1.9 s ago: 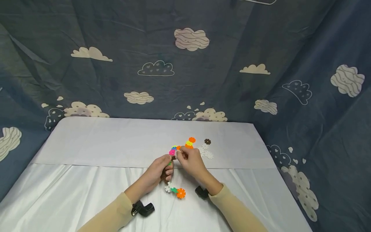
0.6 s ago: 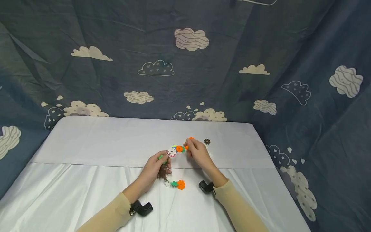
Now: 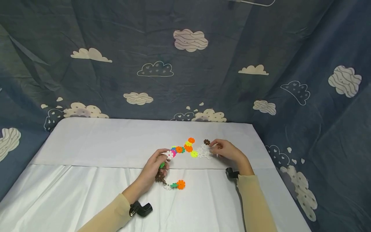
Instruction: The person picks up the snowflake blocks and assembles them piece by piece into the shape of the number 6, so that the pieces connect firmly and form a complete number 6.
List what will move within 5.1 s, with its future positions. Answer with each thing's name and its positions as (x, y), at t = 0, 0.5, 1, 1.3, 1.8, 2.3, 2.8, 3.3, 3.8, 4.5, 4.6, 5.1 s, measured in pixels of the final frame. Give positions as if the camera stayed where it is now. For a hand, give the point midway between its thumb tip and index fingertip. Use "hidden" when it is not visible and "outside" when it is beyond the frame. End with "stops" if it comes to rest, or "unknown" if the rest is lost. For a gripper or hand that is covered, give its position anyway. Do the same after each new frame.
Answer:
white snowflake block: (208, 155) (209, 154) (192, 148) (180, 153) (177, 153) (176, 153) (174, 155) (173, 156) (170, 157) stops
right hand: (214, 148) (216, 155) (197, 149) (186, 154) (183, 155) (182, 156) (180, 157) (181, 153) (186, 148) (185, 156) stops

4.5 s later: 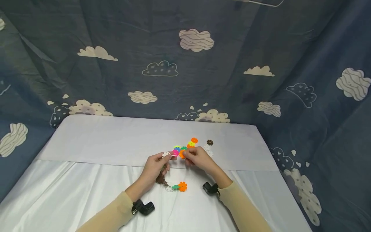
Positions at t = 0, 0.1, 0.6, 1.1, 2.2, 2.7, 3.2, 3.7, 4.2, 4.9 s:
curved chain of snowflake blocks: (161, 180) (161, 180) (161, 180) (162, 180) (171, 175) (177, 176) (178, 176) (177, 176) (176, 178) (175, 180)
white snowflake block: (166, 155) (166, 155) (166, 155) (165, 156) (161, 158) (163, 162) (163, 162) (164, 163) stops
white snowflake block: (172, 155) (173, 155) (173, 156) (171, 157) (165, 152) (165, 156) (165, 156) (165, 157) stops
orange snowflake block: (183, 154) (181, 155) (180, 155) (177, 157) (170, 147) (167, 151) (167, 151) (167, 152) stops
brown snowflake block: (210, 142) (210, 142) (210, 142) (210, 142) (210, 142) (210, 142) (209, 142) (209, 143) (212, 146) (180, 148)
left hand: (179, 155) (178, 155) (179, 156) (177, 157) (172, 151) stops
right hand: (188, 156) (188, 157) (186, 157) (183, 158) (195, 163) (195, 158) (214, 142) (216, 142) (216, 147) (186, 148)

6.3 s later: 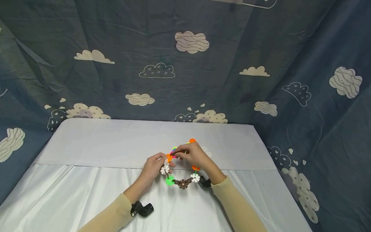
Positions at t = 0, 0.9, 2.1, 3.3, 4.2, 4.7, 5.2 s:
curved chain of snowflake blocks: (175, 182) (169, 179) (168, 179) (169, 183) (169, 182) (166, 182) (166, 182)
orange snowflake block: (169, 157) (164, 155) (162, 155) (165, 157) (162, 156) (158, 157) (158, 157)
brown snowflake block: (174, 153) (169, 151) (167, 152) (170, 154) (167, 153) (164, 153) (164, 153)
white snowflake block: hidden hidden (203, 146) (177, 151) (173, 153) (169, 153) (169, 153)
right hand: (179, 155) (206, 134) (208, 149) (183, 153) (181, 151) (209, 140) (209, 149)

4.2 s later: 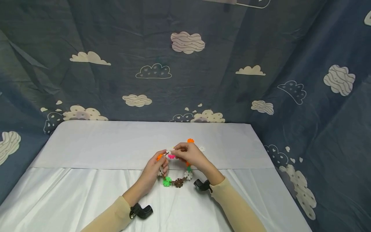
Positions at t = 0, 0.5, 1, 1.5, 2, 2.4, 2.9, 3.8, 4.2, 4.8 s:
white snowflake block: hidden (203, 148) (203, 148) (202, 146) (188, 145) (176, 151) (174, 152) stops
right hand: (179, 151) (206, 140) (207, 149) (208, 147) (193, 147) (182, 152) (181, 155) stops

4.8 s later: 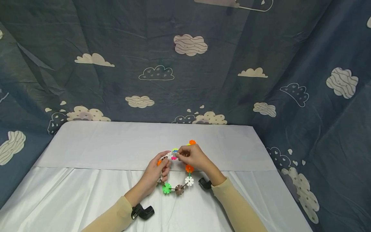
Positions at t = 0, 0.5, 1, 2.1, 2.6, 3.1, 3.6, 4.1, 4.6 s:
curved chain of snowflake blocks: (167, 188) (167, 187) (165, 188) (163, 194) stops
white snowflake block: (169, 155) (169, 155) (166, 157) (160, 158) stops
white snowflake block: (175, 154) (174, 153) (172, 155) (167, 158) stops
white snowflake block: hidden hidden hidden (200, 152) (201, 154) (201, 153) (195, 149) (180, 155) (174, 155)
right hand: (182, 156) (181, 153) (188, 159) (205, 152) (208, 154) (205, 154) (201, 151) (188, 158) (182, 159)

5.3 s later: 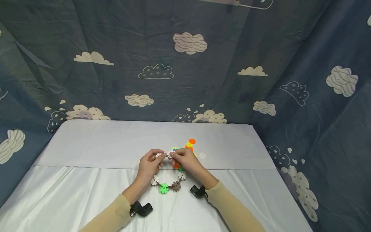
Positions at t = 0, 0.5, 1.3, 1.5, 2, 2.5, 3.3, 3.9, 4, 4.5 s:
white snowflake block: (202, 155) (203, 155) (203, 155) (203, 155) (184, 153) (176, 157) (172, 159) (172, 158) (171, 157) (170, 155)
right hand: (177, 156) (199, 148) (207, 156) (206, 156) (189, 156) (182, 160) (179, 162) (180, 156) (183, 155) (183, 161)

